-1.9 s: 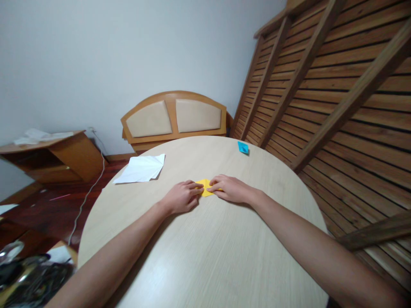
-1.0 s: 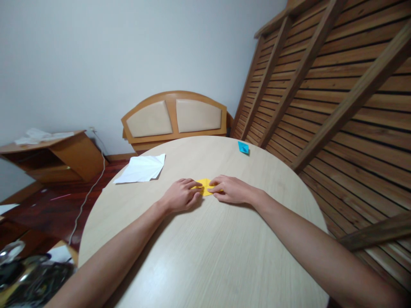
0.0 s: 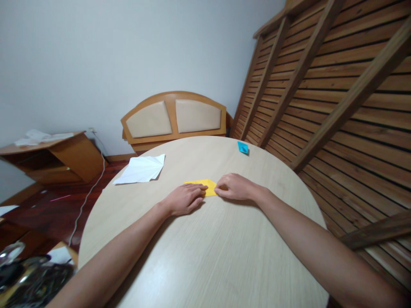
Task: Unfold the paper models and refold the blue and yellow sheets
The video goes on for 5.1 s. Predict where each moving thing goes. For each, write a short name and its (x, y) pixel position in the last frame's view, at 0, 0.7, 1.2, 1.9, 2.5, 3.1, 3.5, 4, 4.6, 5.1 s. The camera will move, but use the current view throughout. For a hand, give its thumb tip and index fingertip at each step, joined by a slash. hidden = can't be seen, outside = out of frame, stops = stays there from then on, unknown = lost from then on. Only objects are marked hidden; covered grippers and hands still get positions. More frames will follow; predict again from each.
yellow folded paper: (208, 187) (210, 196) (207, 194) (207, 193) (208, 193) (203, 183) (203, 183) (204, 183) (205, 186) (205, 187)
left hand: (203, 201)/(205, 198) (202, 201)/(209, 200) (202, 196)/(205, 199) (204, 205)/(209, 196) (203, 203)/(209, 195) (202, 196)/(206, 188) (204, 198)/(208, 190) (205, 204)/(209, 194) (203, 198)/(202, 199) (201, 195)/(205, 194)
right hand: (217, 191)/(218, 194) (217, 188)/(209, 189) (217, 191)/(211, 193) (211, 195)/(210, 197) (210, 193)/(210, 192) (208, 206)/(202, 186) (208, 206)/(203, 183) (208, 205)/(202, 183) (209, 201)/(203, 185) (212, 196)/(205, 189)

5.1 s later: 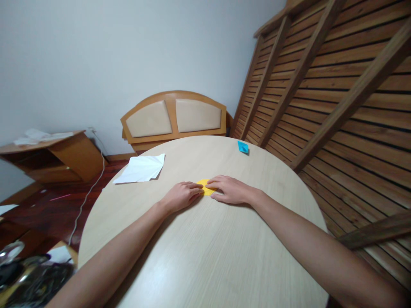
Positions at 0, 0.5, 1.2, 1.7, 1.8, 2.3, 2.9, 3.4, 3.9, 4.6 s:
left hand: (201, 195)/(205, 194) (198, 191)/(203, 191) (197, 190)/(199, 189) (193, 186)/(195, 187) (194, 186)/(194, 186) (193, 185)/(194, 187) (195, 183)/(194, 188) (203, 198)/(210, 194) (204, 197)/(209, 195) (200, 193)/(204, 189)
right hand: (211, 196)/(204, 188) (212, 194)/(204, 189) (212, 187)/(206, 187) (211, 191)/(204, 186) (212, 193)/(205, 186) (213, 191)/(204, 186) (210, 187)/(211, 192) (213, 188)/(216, 193) (214, 183)/(213, 180) (211, 192)/(203, 185)

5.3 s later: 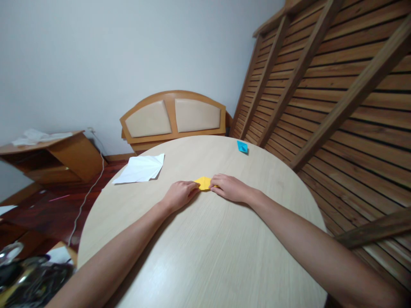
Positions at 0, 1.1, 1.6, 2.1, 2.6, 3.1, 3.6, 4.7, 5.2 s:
yellow folded paper: (204, 183) (204, 182) (204, 181) (207, 190) (206, 193) stops
left hand: (197, 190)/(200, 189) (197, 191)/(203, 188) (198, 197)/(207, 189) (203, 195)/(204, 194) (203, 195)/(205, 195) (203, 198)/(210, 193) (203, 198)/(209, 192) (204, 198)/(207, 195) (203, 199)/(210, 196)
right hand: (211, 189)/(209, 190) (211, 188)/(205, 189) (211, 192)/(205, 191) (210, 197)/(204, 200) (217, 193)/(207, 195) (215, 195)/(207, 197) (214, 191)/(208, 195) (207, 198)/(203, 186) (208, 198)/(203, 182)

